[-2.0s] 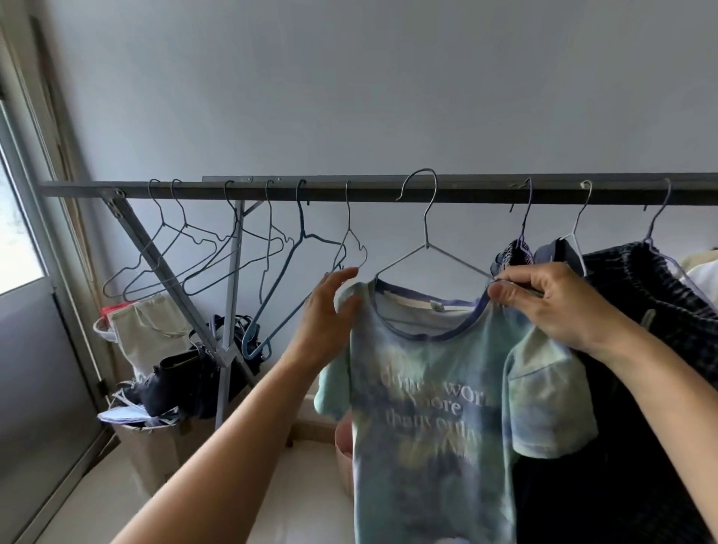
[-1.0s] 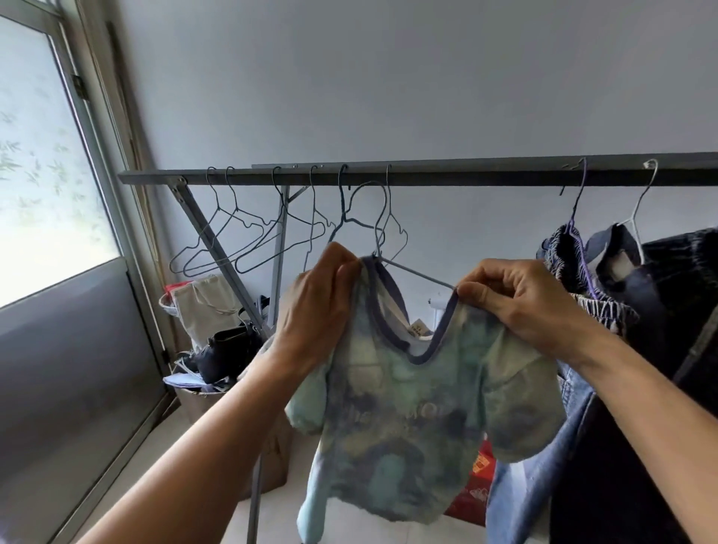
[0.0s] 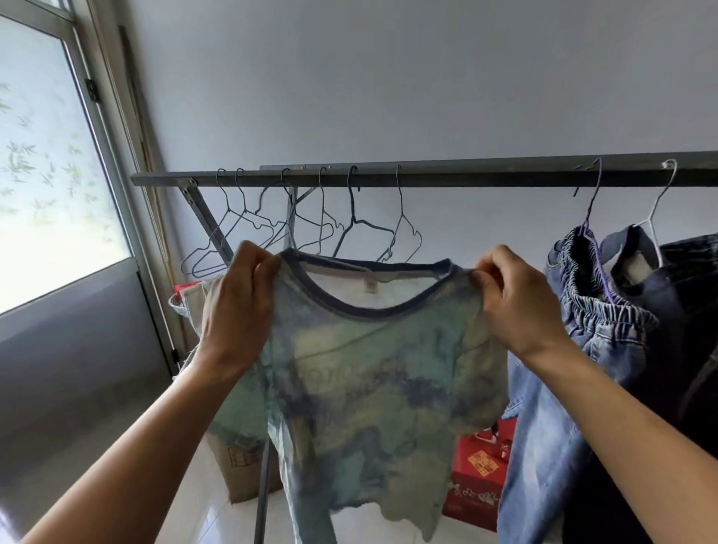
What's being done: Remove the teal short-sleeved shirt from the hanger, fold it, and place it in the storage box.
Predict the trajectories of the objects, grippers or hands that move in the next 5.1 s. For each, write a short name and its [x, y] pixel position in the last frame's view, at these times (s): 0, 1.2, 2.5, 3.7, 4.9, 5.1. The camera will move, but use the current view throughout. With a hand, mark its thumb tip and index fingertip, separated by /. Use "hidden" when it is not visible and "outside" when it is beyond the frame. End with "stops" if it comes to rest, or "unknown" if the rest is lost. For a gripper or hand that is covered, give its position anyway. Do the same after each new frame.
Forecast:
teal tie-dye short-sleeved shirt: [365, 387] [326, 413] [333, 405] [352, 421] [340, 427] [340, 434]
thin gray wire hanger: [289, 245] [472, 278] [432, 242] stops
left hand: [274, 255]/[271, 269] [324, 292]/[327, 304] [341, 267]/[344, 278] [341, 300]/[328, 307] [236, 295]/[239, 316] [254, 311]/[252, 332]
right hand: [472, 267]/[477, 274] [537, 249]/[544, 270] [358, 284]/[346, 303] [339, 292]/[348, 299] [401, 321]/[398, 321] [402, 308]/[403, 315]

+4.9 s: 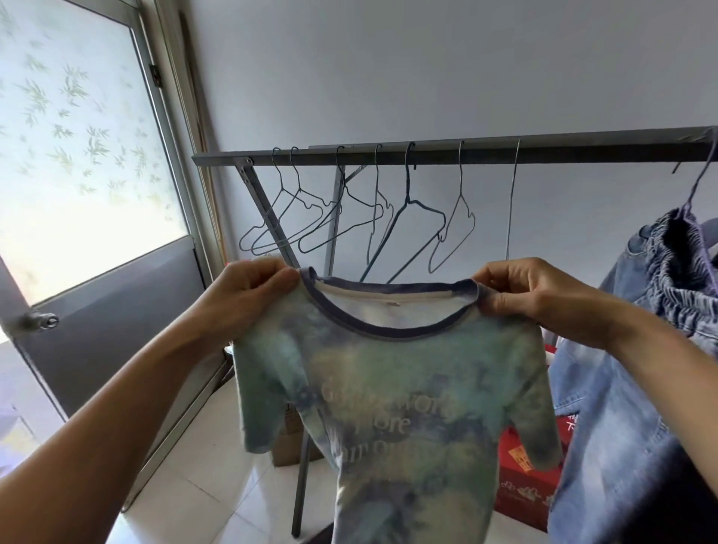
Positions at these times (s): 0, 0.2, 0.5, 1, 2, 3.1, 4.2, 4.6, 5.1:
teal tie-dye short-sleeved shirt: [402, 409] [402, 416] [396, 402] [401, 409] [407, 391] [364, 398] [393, 434] [389, 429] [390, 425]
left hand: [301, 271]/[301, 292] [318, 288]/[314, 308] [325, 276]/[329, 302] [383, 292]/[385, 309] [411, 286]/[398, 291] [376, 228]/[384, 250] [362, 348]/[356, 310] [359, 350]/[361, 326] [333, 303]/[355, 326]
right hand: [468, 305]/[463, 305] [471, 292]/[469, 299] [446, 284]/[454, 306] [398, 290]/[400, 310] [415, 277]/[406, 285] [399, 324]/[386, 314] [402, 335]/[414, 297] [406, 349]/[396, 340] [411, 302]/[398, 312]

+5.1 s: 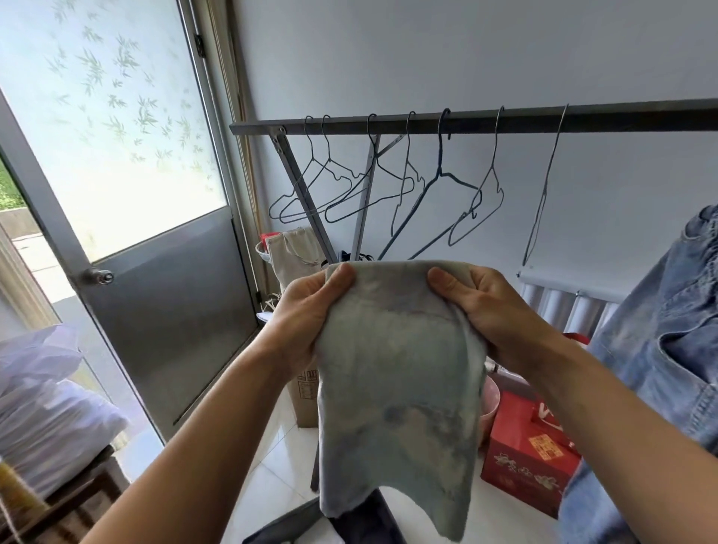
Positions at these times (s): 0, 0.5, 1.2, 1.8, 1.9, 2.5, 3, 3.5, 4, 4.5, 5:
teal tie-dye short-sleeved shirt: [398, 387] [406, 365] [413, 361] [405, 359] [404, 363] [327, 385] [249, 391] [248, 413] [275, 480] outside [319, 543]
left hand: [350, 266]/[371, 292] [376, 315]/[380, 319] [369, 332]/[361, 274] [347, 319]/[358, 313] [347, 319]/[355, 317] [259, 342]/[295, 359] [192, 358]/[224, 374] [199, 410]/[210, 413] [256, 474]/[259, 478] [296, 537]/[297, 542] outside
right hand: [429, 271]/[415, 280] [478, 278]/[430, 302] [443, 305]/[432, 306] [450, 288]/[426, 310] [446, 296]/[423, 314] [358, 290]/[363, 320] [276, 358]/[273, 367] [273, 396]/[271, 399] [285, 473]/[288, 480] [323, 537]/[320, 541] [338, 542]/[341, 539]

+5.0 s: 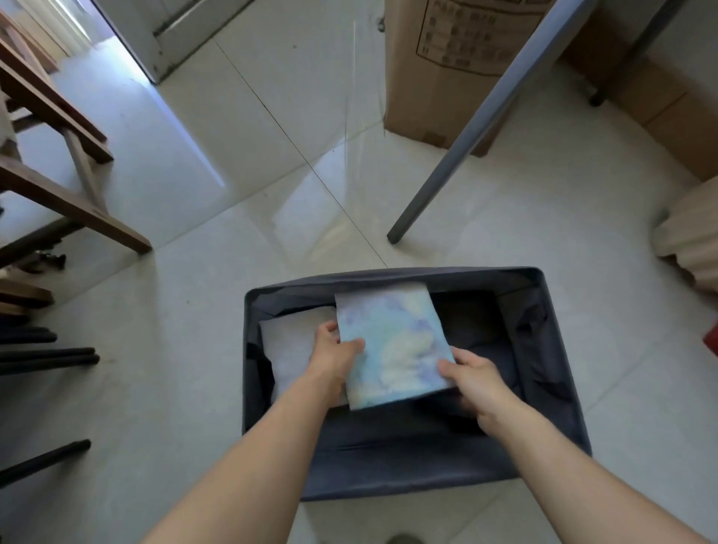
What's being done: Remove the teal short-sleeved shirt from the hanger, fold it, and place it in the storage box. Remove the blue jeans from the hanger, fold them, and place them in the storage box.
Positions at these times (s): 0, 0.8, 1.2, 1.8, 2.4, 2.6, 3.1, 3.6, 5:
teal tie-dye short-sleeved shirt: [393, 342] [636, 518] hidden hidden hidden hidden hidden hidden hidden
left hand: [357, 342]/[338, 329] [702, 164]/[644, 181] unknown
right hand: [438, 368]/[439, 356] outside unknown

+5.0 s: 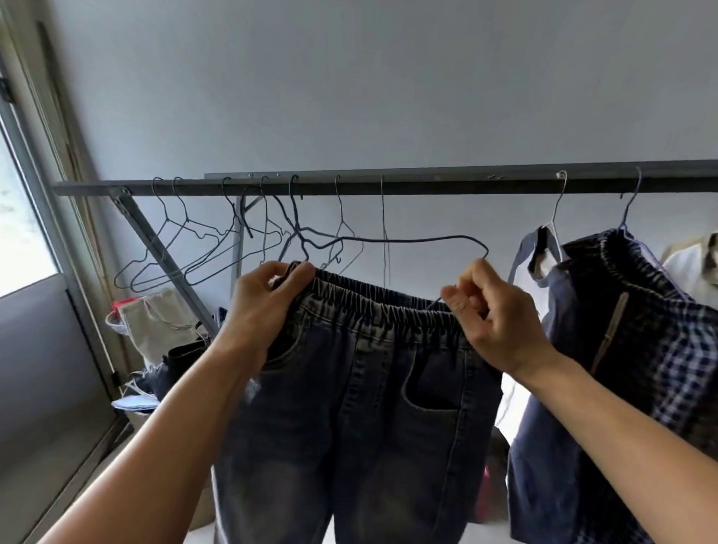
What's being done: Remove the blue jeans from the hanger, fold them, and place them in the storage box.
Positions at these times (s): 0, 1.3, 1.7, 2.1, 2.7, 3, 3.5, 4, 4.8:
blue jeans with elastic waist: [359, 404] [334, 422] [324, 406] [305, 406] [274, 411] [302, 421] [319, 425] [309, 438] [284, 423]
purple wire hanger: [365, 252] [493, 256] [447, 264] [423, 290] stops
left hand: [311, 263]/[313, 278] [336, 316]/[327, 329] [329, 329]/[328, 317] [308, 301]/[305, 300] [258, 298]/[251, 295] [216, 324]/[220, 317] [249, 302]/[245, 330] [292, 282]/[302, 305] [269, 311]/[265, 296]
right hand: [449, 286]/[469, 296] [496, 206]/[493, 220] [452, 218]/[455, 217] [420, 241]/[427, 230] [351, 372]/[349, 359] [348, 326]/[350, 320] [331, 300]/[346, 312] [284, 292]/[302, 307] [315, 266]/[308, 268]

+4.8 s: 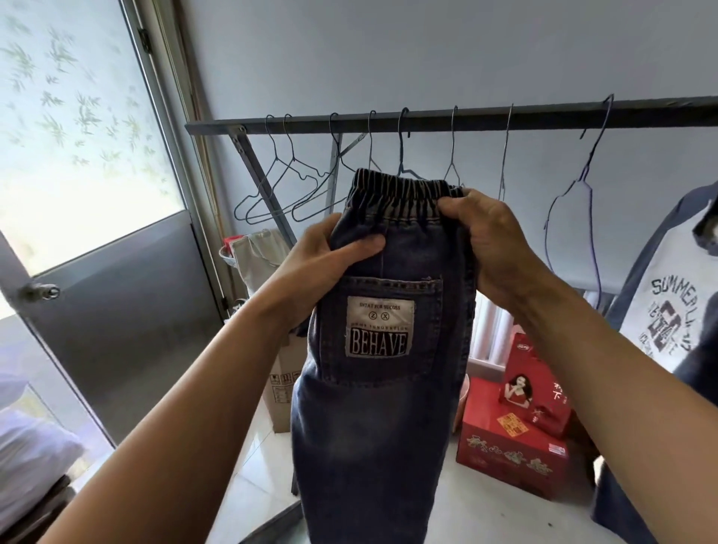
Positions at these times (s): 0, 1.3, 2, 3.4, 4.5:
blue jeans with elastic waist: [381, 359] [328, 377] [307, 382] [323, 379] [306, 385]
left hand: [385, 245]/[378, 231] [196, 327]/[275, 309] [254, 285]/[258, 279] [257, 319]/[268, 300] [278, 283]/[282, 283]
right hand: [436, 202]/[429, 203] [371, 229]/[361, 232] [366, 301]/[353, 287] [375, 299]/[372, 279] [379, 274]/[380, 261]

